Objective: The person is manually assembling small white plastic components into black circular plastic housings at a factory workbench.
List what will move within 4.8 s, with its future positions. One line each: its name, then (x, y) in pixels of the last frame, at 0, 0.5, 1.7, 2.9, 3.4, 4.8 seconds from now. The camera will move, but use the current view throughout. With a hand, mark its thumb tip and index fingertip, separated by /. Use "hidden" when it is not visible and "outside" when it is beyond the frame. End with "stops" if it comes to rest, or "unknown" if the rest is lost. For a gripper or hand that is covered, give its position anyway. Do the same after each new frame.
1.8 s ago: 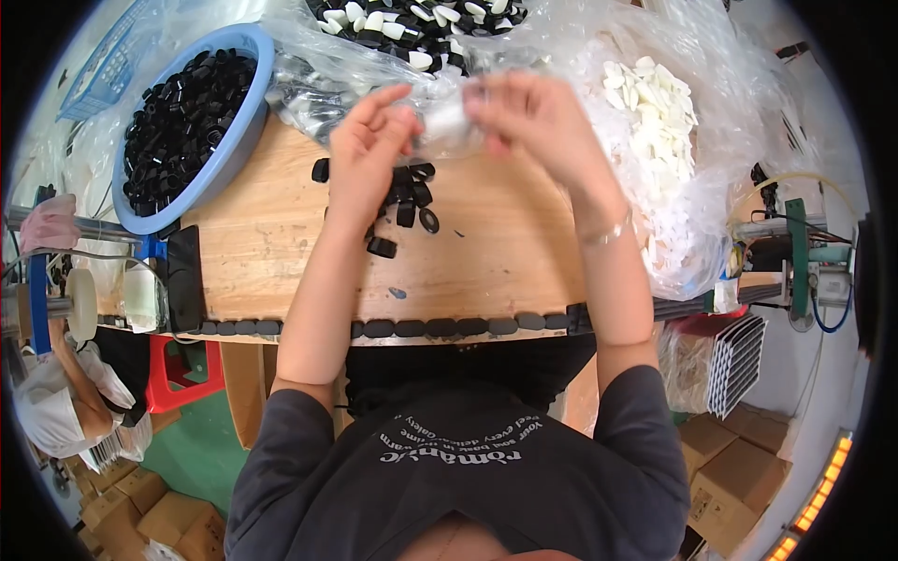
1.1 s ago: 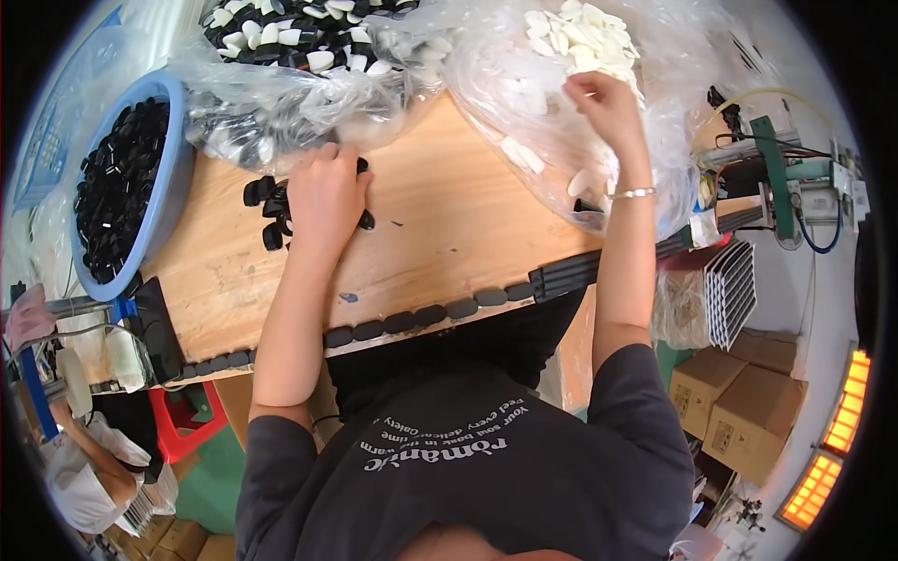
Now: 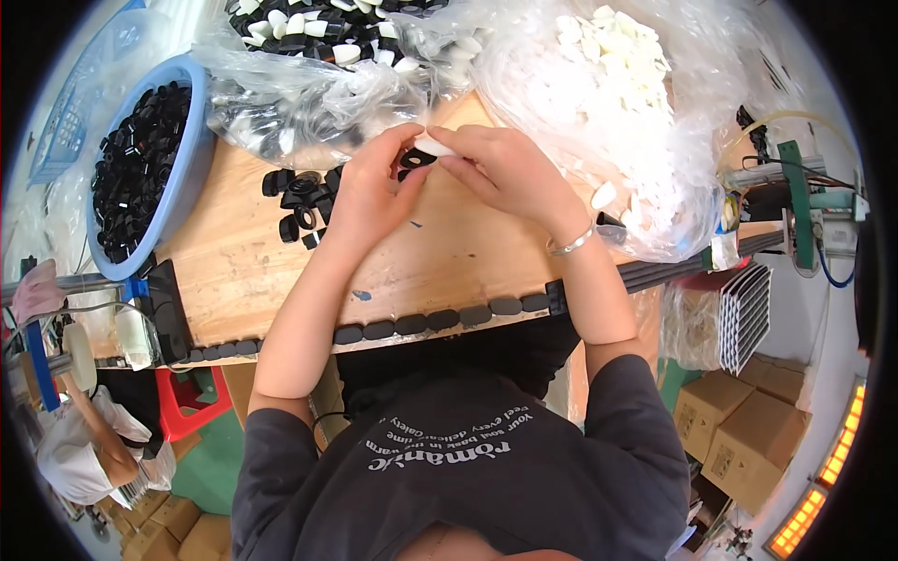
black oval plastic housing: (415, 157) (412, 157) (430, 143) (430, 141) (430, 143) (434, 157)
white plastic tip: (434, 144) (441, 154) (456, 137) (444, 144) (443, 140) (436, 157)
left hand: (423, 170)/(417, 129) (416, 169)/(413, 142) (417, 157)/(416, 149) stops
right hand: (454, 158)/(435, 135) (450, 164)/(442, 149) (439, 147)/(426, 132) (442, 154)/(465, 119) (440, 157)/(446, 135) (433, 171)/(440, 153)

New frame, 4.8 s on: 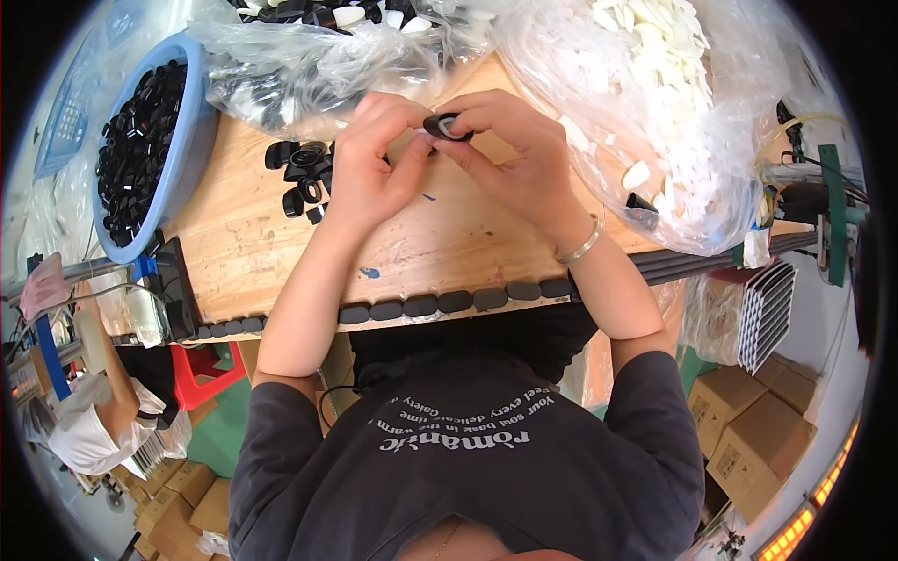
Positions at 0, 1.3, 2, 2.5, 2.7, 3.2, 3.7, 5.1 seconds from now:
black oval plastic housing: (446, 126) (445, 123) (425, 108) (411, 111) (419, 124) (436, 145) (440, 139) (429, 138)
white plastic tip: (449, 126) (444, 122) (419, 128) (401, 132) (406, 142) (417, 154) (420, 149) hidden
translucent plastic insert: hidden hidden hidden hidden hidden (561, 138) (459, 129) (431, 139)
left hand: (427, 139)/(428, 122) (434, 141)/(444, 117) (436, 126)/(418, 85) (414, 133)/(408, 81) (423, 142)/(413, 89) (438, 156)/(432, 107) (441, 153)/(433, 106) (433, 149)/(427, 102)
right hand: (445, 142)/(452, 123) (451, 132)/(457, 124) (420, 165)/(432, 119) (676, 172)/(684, 165) (658, 167)/(665, 166) (558, 147)/(553, 131) (470, 128)/(484, 91) (440, 144)/(436, 105)

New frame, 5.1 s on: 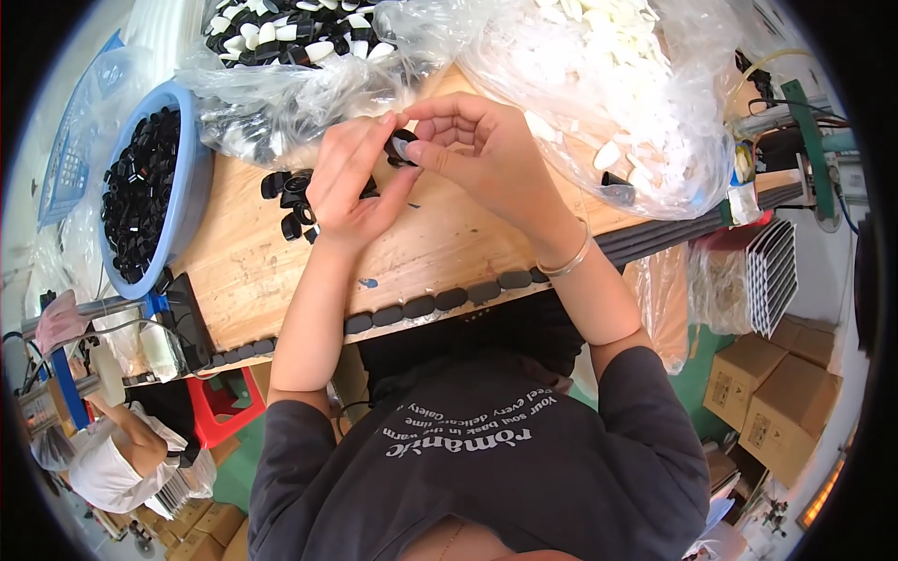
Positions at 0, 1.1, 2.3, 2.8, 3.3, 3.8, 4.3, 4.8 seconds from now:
translucent plastic insert: (403, 147) hidden (414, 151) (416, 148) (419, 146) (422, 143) (414, 145) (402, 144)
left hand: (407, 158)/(393, 115) (411, 160)/(400, 119) (410, 160)/(410, 122) (418, 158)/(409, 122) (421, 159)/(416, 124) (419, 157)/(418, 125) (418, 157)/(408, 122) (407, 154)/(398, 119)
right hand: (410, 151)/(403, 118) (421, 147)/(415, 141) (436, 152)/(436, 147) (434, 153)/(437, 145) (433, 154)/(437, 149) (432, 150)/(439, 146) (433, 160)/(438, 154) (417, 168)/(416, 154)

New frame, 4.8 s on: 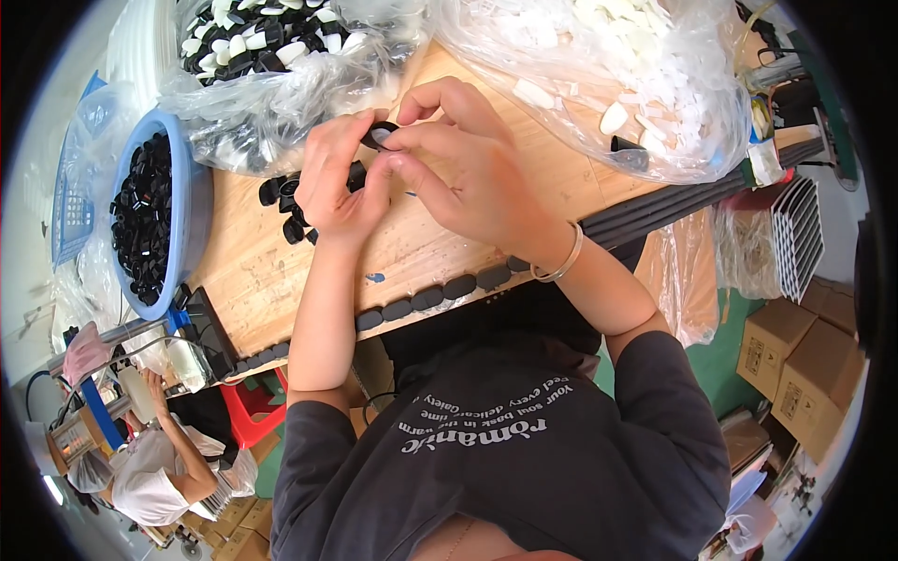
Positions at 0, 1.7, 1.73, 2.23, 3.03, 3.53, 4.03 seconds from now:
black oval plastic housing: (380, 136) (390, 141) (393, 141) (346, 123) (389, 122) (393, 130) (397, 136)
white plastic tip: hidden hidden hidden (339, 134) (368, 140) (371, 147) (378, 148)
translucent plastic insert: (382, 136) hidden hidden (345, 126) hidden hidden hidden
translucent plastic insert: hidden hidden hidden hidden (395, 107) (407, 124) hidden
left hand: (392, 143)/(372, 110) (407, 153)/(391, 111) (407, 152)/(391, 110) (369, 136)/(337, 105) (403, 142)/(377, 99) (403, 149)/(386, 102) (406, 150)/(396, 102)
right hand: (400, 159)/(397, 144) (388, 148)/(379, 136) (389, 145)/(382, 136) (457, 50)/(451, 51) (401, 98)/(406, 96) (405, 124)/(410, 123) (392, 125)/(391, 110)

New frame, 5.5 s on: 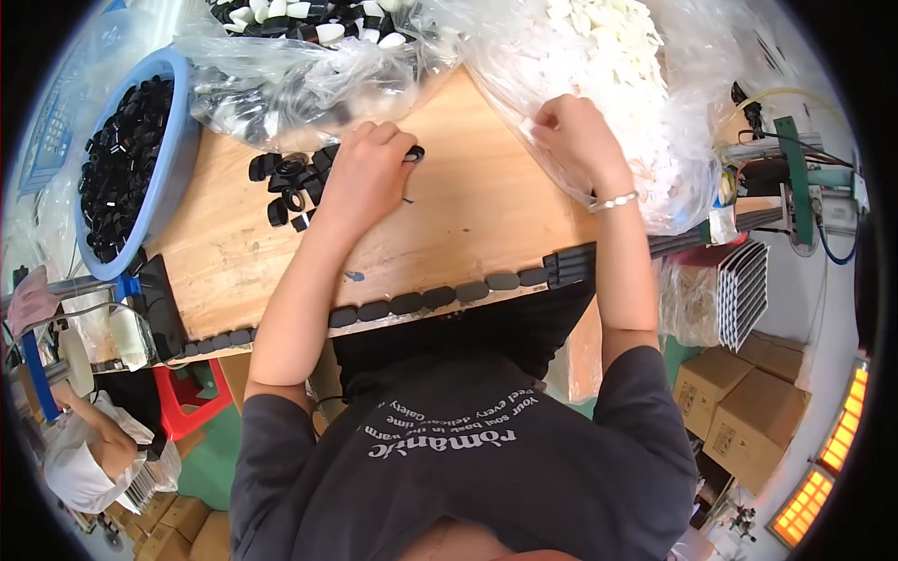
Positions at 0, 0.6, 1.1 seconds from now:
black oval plastic housing: (413, 153) (416, 132) (406, 134)
white plastic tip: (536, 132) (436, 111) (425, 131)
left hand: (409, 164)/(412, 148) (418, 148)/(414, 121) (411, 148)/(412, 120)
right hand: (539, 126)/(543, 117) (434, 123)/(437, 110) (425, 146)/(417, 129)

